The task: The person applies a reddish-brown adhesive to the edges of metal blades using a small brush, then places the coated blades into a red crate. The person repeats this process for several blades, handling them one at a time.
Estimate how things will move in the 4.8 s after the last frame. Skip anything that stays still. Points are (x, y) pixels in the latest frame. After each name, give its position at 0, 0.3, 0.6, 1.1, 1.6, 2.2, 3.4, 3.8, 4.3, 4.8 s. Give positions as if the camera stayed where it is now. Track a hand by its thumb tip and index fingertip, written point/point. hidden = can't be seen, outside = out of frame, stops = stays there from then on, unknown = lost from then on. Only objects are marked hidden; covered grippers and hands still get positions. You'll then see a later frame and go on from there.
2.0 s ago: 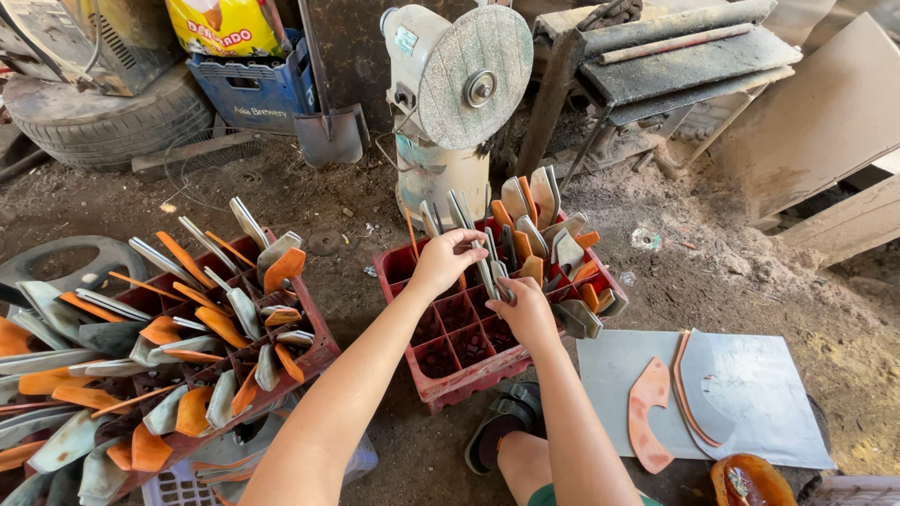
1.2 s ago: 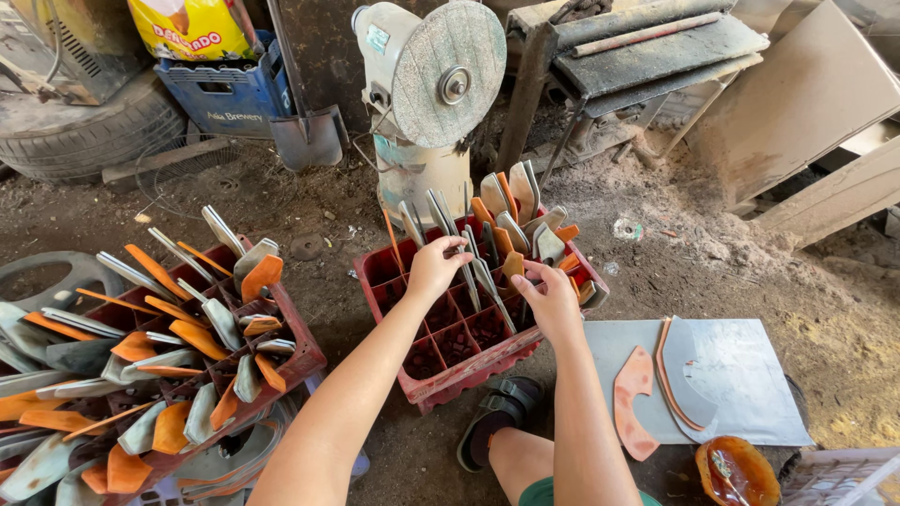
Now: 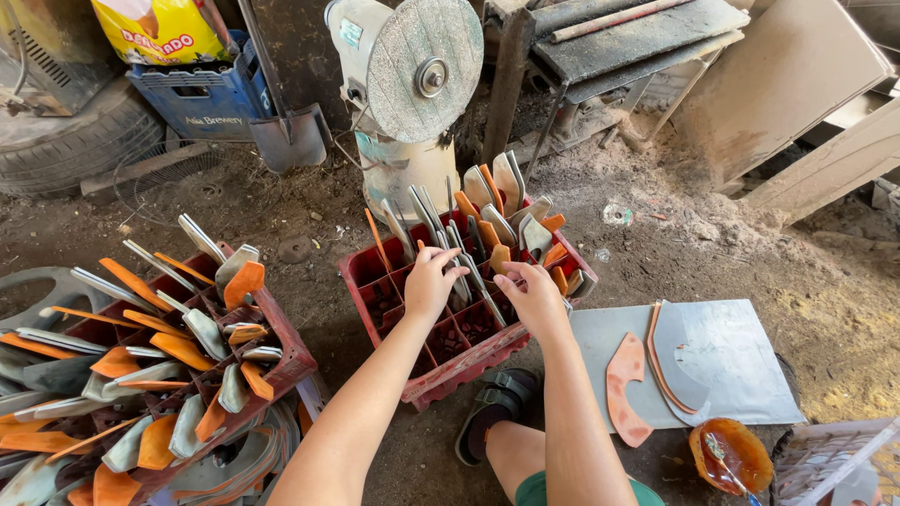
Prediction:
right hand: (498, 279)/(506, 265) (498, 281)/(506, 265) (498, 283)/(505, 268) (489, 289)/(498, 273) (488, 291)/(496, 275) stops

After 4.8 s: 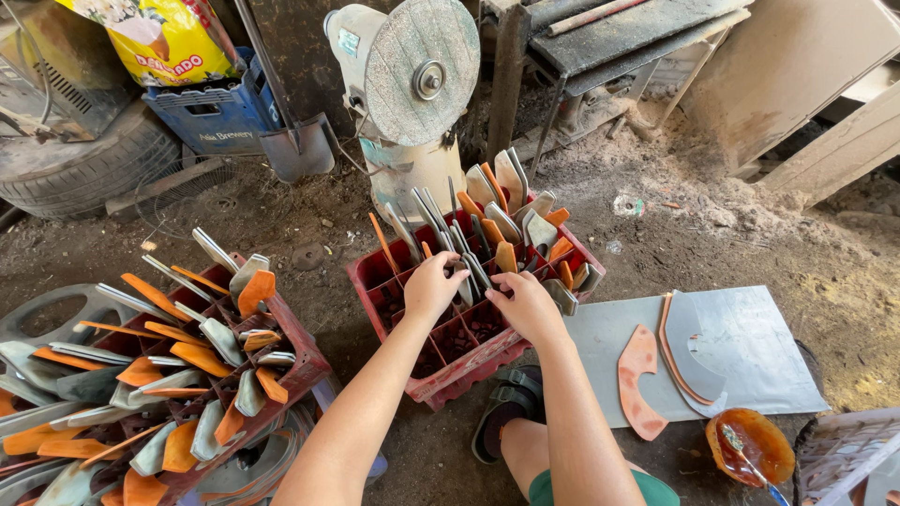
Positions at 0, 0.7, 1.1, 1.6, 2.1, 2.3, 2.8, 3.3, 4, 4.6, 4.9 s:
left hand: (467, 274)/(457, 259) (451, 264)/(444, 256) (455, 258)/(452, 251) (464, 269)/(459, 260) (460, 270)/(462, 264) (460, 266)/(461, 262) (464, 263)/(453, 248) (472, 278)/(454, 257) (463, 268)/(447, 255) stops

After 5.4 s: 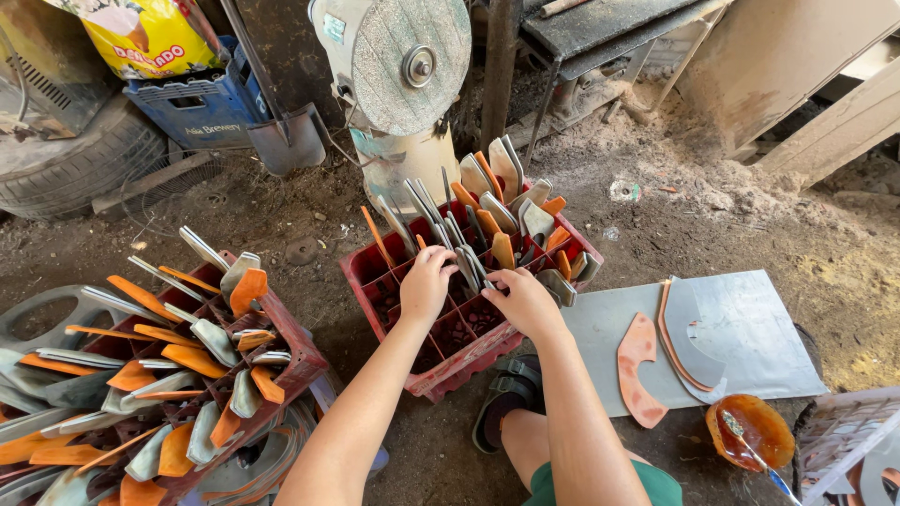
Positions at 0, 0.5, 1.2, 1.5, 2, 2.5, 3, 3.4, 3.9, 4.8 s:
small stack of grey metal blades: (465, 273) (460, 266) (486, 247) (481, 247) (476, 245) (479, 258) stops
left hand: (454, 267)/(451, 261) (448, 258)/(439, 248) (472, 233)/(474, 227) (468, 230)/(471, 225) (480, 254)/(468, 229) (482, 258)/(467, 238) (482, 253)/(473, 244) (483, 252)/(479, 241) (484, 255)/(480, 248) (481, 257)/(466, 238)
right hand: (484, 293)/(488, 276) (503, 271)/(507, 256) (522, 223)/(525, 212) (519, 227)/(522, 216) (481, 240)/(485, 236) (481, 242)/(485, 239) (487, 240)/(488, 236) stops

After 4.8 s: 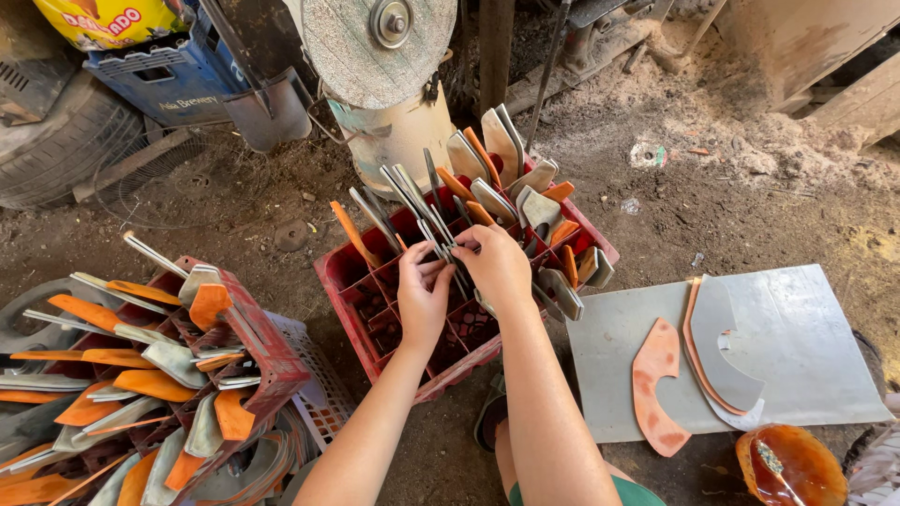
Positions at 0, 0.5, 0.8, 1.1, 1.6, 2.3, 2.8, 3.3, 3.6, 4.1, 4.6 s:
left hand: (454, 267)/(435, 244) (446, 263)/(447, 247) (446, 269)/(424, 232) (439, 270)/(423, 238) (439, 264)/(429, 226) (447, 276)/(437, 256) (455, 265)/(432, 243) (455, 268)/(439, 248) (459, 274)/(442, 250) (463, 285)/(435, 255) (461, 288)/(445, 260)

